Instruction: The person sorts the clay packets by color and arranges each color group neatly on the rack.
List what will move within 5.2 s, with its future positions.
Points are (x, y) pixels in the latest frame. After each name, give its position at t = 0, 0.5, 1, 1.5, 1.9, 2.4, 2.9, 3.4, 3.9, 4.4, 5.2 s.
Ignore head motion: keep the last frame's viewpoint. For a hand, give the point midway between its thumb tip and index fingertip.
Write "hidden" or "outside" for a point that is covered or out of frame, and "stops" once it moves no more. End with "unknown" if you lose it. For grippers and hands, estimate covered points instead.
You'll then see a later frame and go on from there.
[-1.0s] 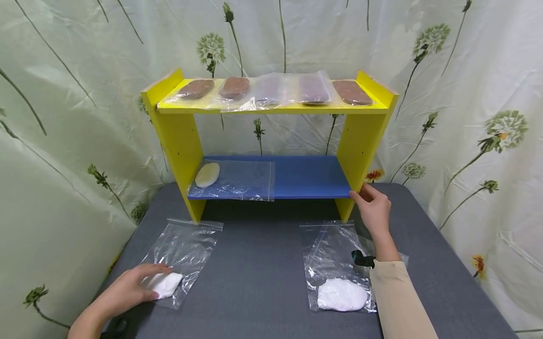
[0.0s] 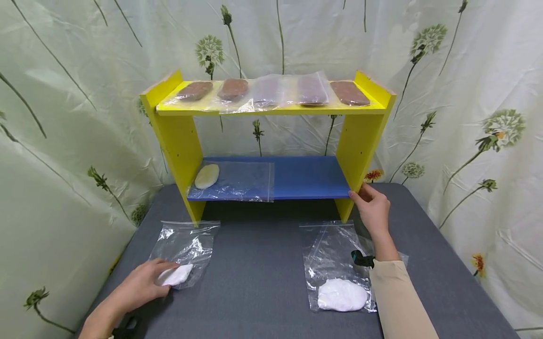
white clay packet in clear bag: (179, 272) (185, 258) (205, 247) (223, 231) (232, 213) (232, 196) (231, 181) (233, 173) (238, 179) (240, 175) (241, 171)
left hand: (170, 280) (174, 267) (192, 253) (210, 235) (217, 218) (218, 200) (219, 184) (221, 172) (230, 185) (234, 185) (239, 184)

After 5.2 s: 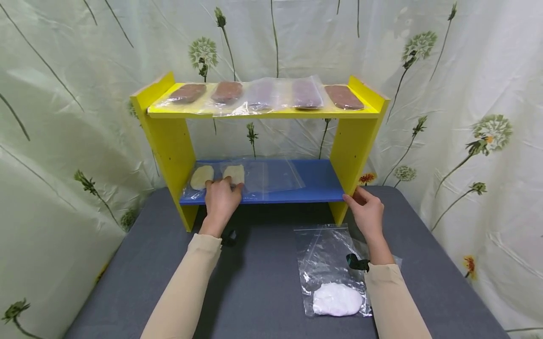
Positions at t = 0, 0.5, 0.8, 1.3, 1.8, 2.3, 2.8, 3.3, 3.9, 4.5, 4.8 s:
left hand: (233, 188) (235, 184) (231, 184) (219, 176) (167, 177) (174, 186) (178, 193) (178, 195) (174, 190) stops
right hand: (346, 190) (346, 190) (346, 190) (346, 190) (346, 190) (346, 190) (346, 190) (346, 191) (349, 221) (371, 269) (377, 282)

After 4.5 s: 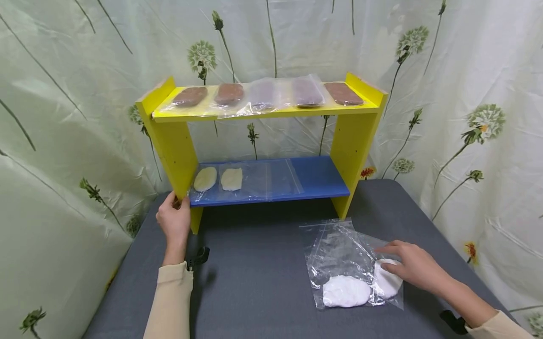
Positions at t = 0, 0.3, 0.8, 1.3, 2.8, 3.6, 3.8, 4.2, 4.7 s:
white clay packet in clear bag: (384, 278) (384, 277) (382, 273) (379, 265) (355, 210) (329, 179) (326, 172) (320, 164) (317, 162)
right hand: (377, 260) (383, 273) (383, 265) (383, 256) (361, 208) (335, 176) (333, 167) (326, 155) (324, 151)

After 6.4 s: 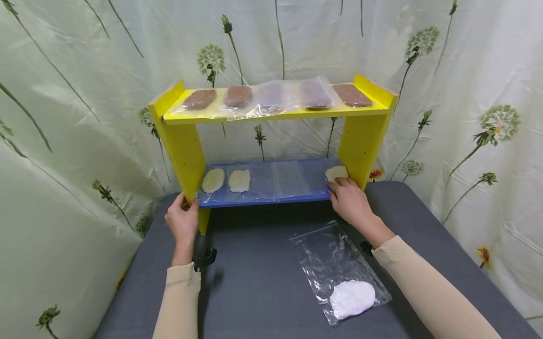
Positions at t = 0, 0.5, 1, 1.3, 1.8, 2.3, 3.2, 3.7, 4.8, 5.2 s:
white clay packet in clear bag: (351, 297) (351, 297) (351, 297) (351, 297) (346, 298) (347, 299) (338, 296) (335, 289) (337, 271) (331, 269)
right hand: (327, 189) (330, 190) (334, 206) (335, 239) (341, 293) (345, 310) (340, 305) (338, 296) (339, 279) (332, 274)

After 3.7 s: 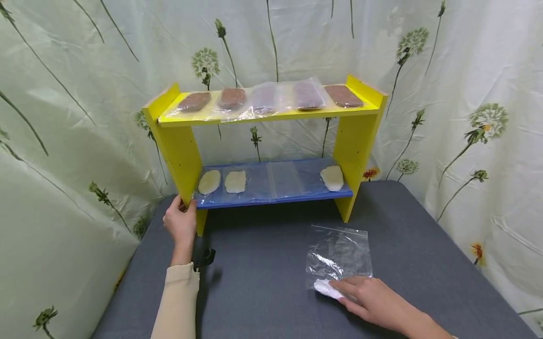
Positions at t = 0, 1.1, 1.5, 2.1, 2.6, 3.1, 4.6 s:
white clay packet in clear bag: (330, 287) (331, 269) (325, 267) (306, 247) (292, 221) (286, 191) (289, 177)
right hand: (333, 294) (334, 278) (326, 272) (310, 251) (296, 223) (291, 192) (295, 171)

